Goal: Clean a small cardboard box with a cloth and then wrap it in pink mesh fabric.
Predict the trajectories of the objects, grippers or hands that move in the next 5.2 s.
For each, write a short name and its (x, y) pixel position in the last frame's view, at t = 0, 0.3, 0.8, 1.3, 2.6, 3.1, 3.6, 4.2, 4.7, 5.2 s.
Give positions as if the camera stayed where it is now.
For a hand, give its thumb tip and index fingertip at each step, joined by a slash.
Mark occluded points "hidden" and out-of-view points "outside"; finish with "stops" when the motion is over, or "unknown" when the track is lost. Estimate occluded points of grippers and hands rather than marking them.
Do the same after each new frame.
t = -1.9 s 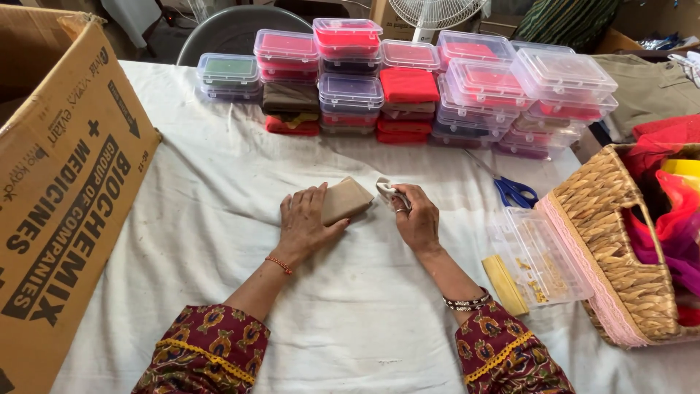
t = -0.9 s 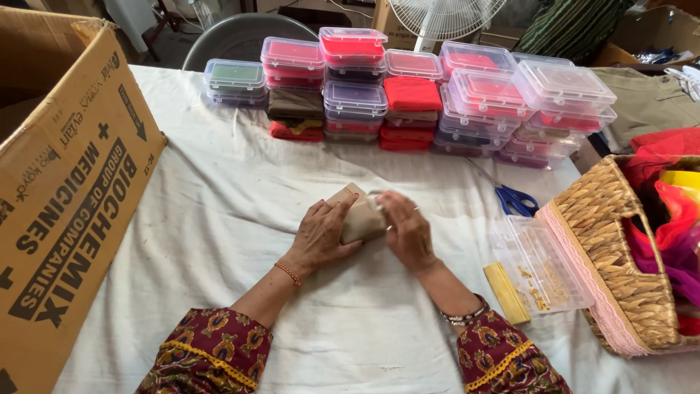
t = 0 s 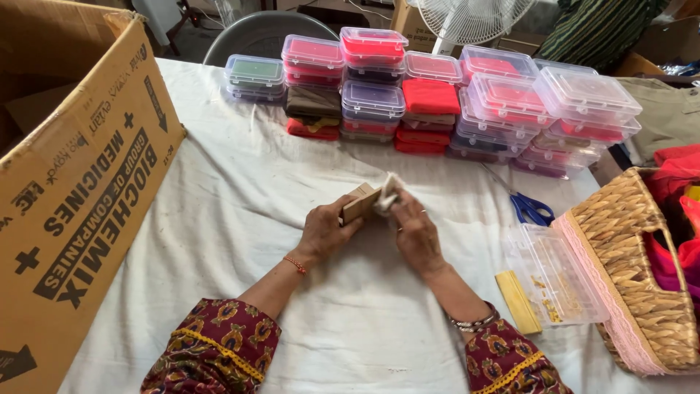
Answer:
small brown cardboard box: (362, 206) (370, 217) (381, 220) (381, 221) (373, 211) (374, 213) (380, 198) (387, 218) (376, 213) (385, 215)
flat brown cardboard piece: (355, 196) (355, 196) (355, 196) (355, 196) (355, 196) (355, 196) (372, 198) (391, 200) hidden hidden
white cleaning cloth: (388, 194) (391, 203) (417, 184) (412, 188) (450, 197) stops
left hand: (361, 221)/(357, 198) (380, 232)/(374, 211) (375, 238)/(375, 211) (375, 239)/(375, 213) (369, 218)/(364, 196) (368, 232)/(366, 192) (361, 219)/(371, 187) (372, 232)/(360, 192) (358, 222)/(353, 184) (362, 227)/(369, 204)
right hand: (395, 214)/(384, 204) (400, 216)/(394, 209) (419, 202)/(417, 187) (419, 203)/(414, 191) (385, 222)/(391, 200) (389, 214)/(397, 200) (395, 210)/(419, 180) (405, 223)/(408, 190) (393, 228)/(394, 198) (402, 223)/(403, 204)

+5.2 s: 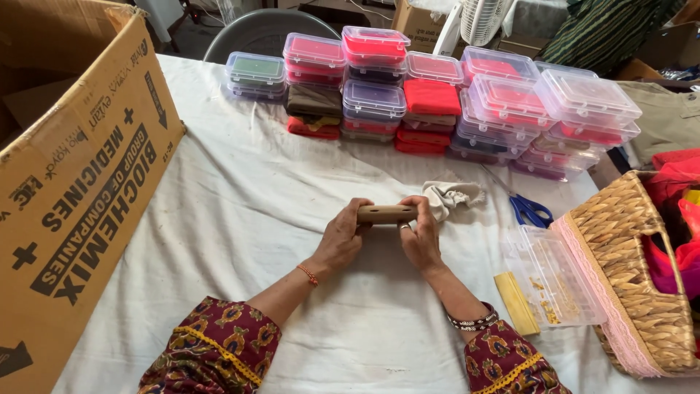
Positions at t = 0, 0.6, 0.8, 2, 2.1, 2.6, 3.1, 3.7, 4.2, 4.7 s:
small brown cardboard box: (386, 214) (389, 215) (389, 215) (370, 235) (374, 234) (384, 230) (378, 227) (385, 228) (391, 223) (390, 221)
white cleaning cloth: (451, 199) (451, 199) (451, 199) (382, 208) (388, 204) (400, 197) (366, 220) (381, 208) (414, 194) (411, 195)
left hand: (362, 226)/(370, 203) (363, 226)/(372, 211) (363, 225)/(372, 212) (347, 228)/(361, 214) (354, 226)/(365, 216) (383, 250)/(371, 215) (373, 237)/(363, 237) (379, 238)/(371, 224) (384, 235)/(381, 220) (383, 233)/(378, 220)
right hand: (403, 223)/(404, 203) (413, 222)/(410, 205) (415, 221)/(411, 203) (376, 226)/(374, 214) (387, 219)/(389, 207) (408, 201)/(415, 194) (376, 228)/(368, 212) (390, 230)/(385, 218) (433, 204)/(431, 195) (428, 200)/(426, 195)

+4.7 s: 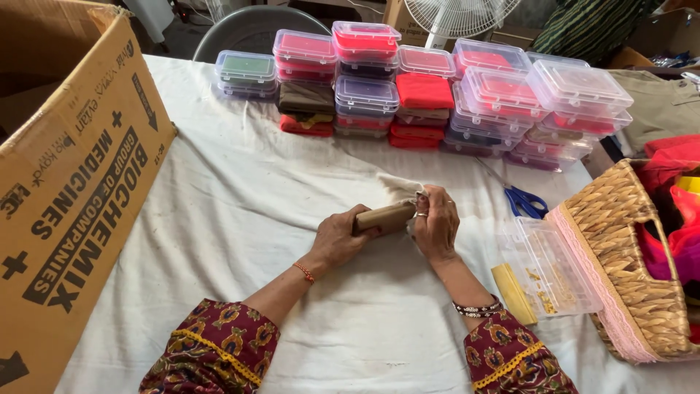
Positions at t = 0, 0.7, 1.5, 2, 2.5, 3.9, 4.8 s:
small brown cardboard box: (385, 218) (378, 222) (364, 230) (362, 210) (359, 207) (371, 220) (366, 223)
white cleaning cloth: (405, 192) (393, 195) (352, 218) (397, 214) (398, 206) (390, 194) (366, 200)
left hand: (378, 231)/(373, 218) (378, 234)/(371, 217) (373, 233)/(369, 222) (357, 204)/(347, 193) (347, 199)/(341, 188) (361, 219)/(352, 192) (365, 220)/(351, 190)
right hand: (422, 196)/(420, 191) (403, 208)/(406, 199) (385, 222)/(373, 211) (407, 211)/(399, 195) (412, 239)/(398, 216) (401, 209)/(401, 200) (382, 219)/(377, 202)

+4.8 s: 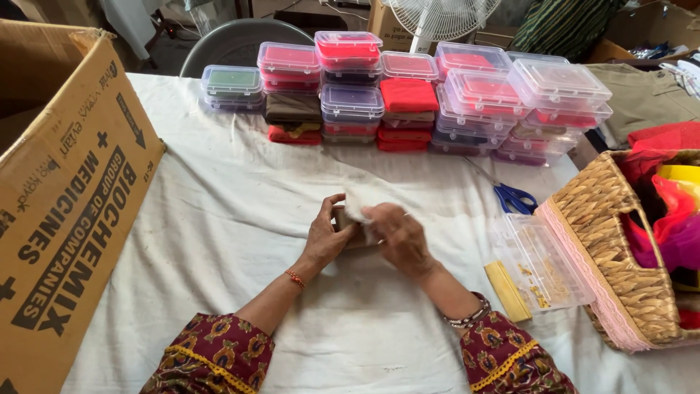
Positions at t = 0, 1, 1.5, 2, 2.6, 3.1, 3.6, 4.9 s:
small brown cardboard box: (359, 228) (361, 229) (363, 228) (357, 233) (364, 227) (370, 224) (369, 224) (375, 223)
white cleaning cloth: (358, 205) (362, 204) (371, 199) (355, 199) (379, 207) (393, 200) (381, 199) (391, 186)
left hand: (358, 224)/(343, 195) (360, 244)/(356, 204) (366, 251)/(352, 195) (370, 256)/(351, 192) (375, 242)/(359, 191) (361, 236)/(353, 196) (372, 237)/(367, 218) (371, 239)/(368, 222)
right hand: (375, 223)/(368, 207) (383, 217)/(379, 205) (388, 212)/(387, 208) (363, 230)/(362, 212) (385, 211)/(393, 202) (403, 201)/(410, 196) (397, 203)/(401, 197) (411, 197)/(412, 193)

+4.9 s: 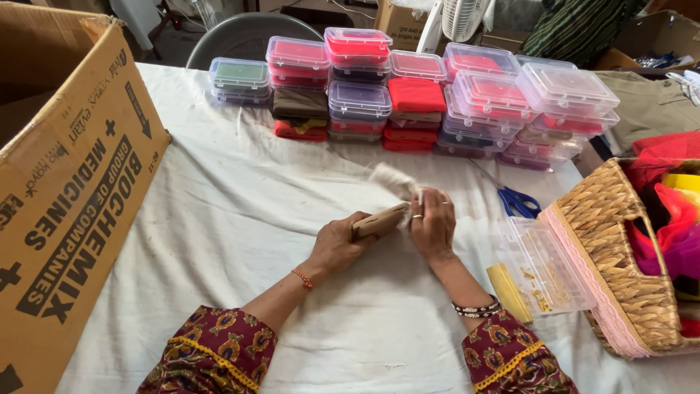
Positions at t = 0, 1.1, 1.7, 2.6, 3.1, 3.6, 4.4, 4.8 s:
small brown cardboard box: (380, 221) hidden hidden (370, 233) (340, 190) (370, 209) (389, 233) (367, 240)
white cleaning cloth: (396, 185) (351, 235) (354, 231) (360, 220) (390, 209) (405, 190) (412, 206) (360, 229)
left hand: (375, 237)/(372, 220) (371, 238)/(373, 228) (372, 235)/(372, 223) (371, 237)/(365, 231) (341, 199)/(336, 198) (368, 221)/(363, 211) (382, 247)/(381, 230) (373, 248)/(366, 248)
right hand: (416, 197)/(417, 192) (373, 229)/(363, 209) (379, 227)/(366, 206) (377, 221)/(372, 205) (391, 244)/(390, 215) (410, 201)/(412, 186) (438, 193)/(435, 203) (375, 221)/(380, 217)

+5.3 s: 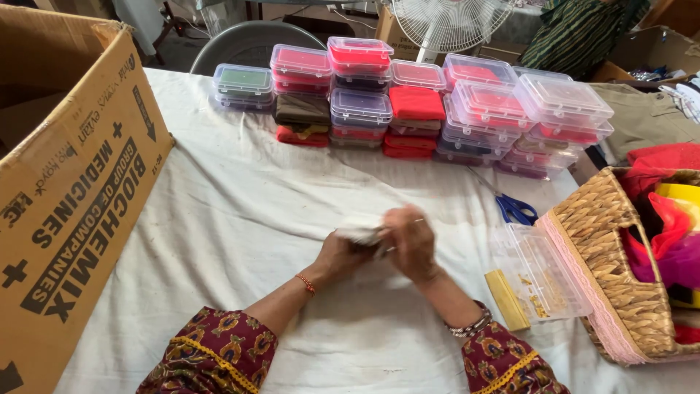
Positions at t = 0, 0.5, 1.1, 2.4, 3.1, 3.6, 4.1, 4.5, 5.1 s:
small brown cardboard box: (372, 244) (385, 236) (383, 235) (379, 230) (377, 227) (375, 233) (364, 236) (382, 230) (379, 231)
white cleaning cloth: (363, 233) (404, 197) (404, 197) (411, 208) (415, 194) (385, 217) (368, 227) (416, 210) (401, 210)
left hand: (375, 250)/(373, 240) (380, 251)/(375, 231) (378, 252)/(374, 233) (375, 233)/(371, 225) (372, 233)/(365, 222) (382, 246)/(379, 224) (378, 246)/(369, 233) (380, 244)/(376, 224) (381, 242)/(375, 224)
right hand: (382, 225)/(386, 221) (423, 203)/(425, 207) (422, 202)/(424, 206) (424, 205)/(424, 189) (417, 212)/(419, 194) (385, 218)/(390, 209) (368, 234)/(369, 219) (412, 206)/(415, 204) (398, 212)/(402, 203)

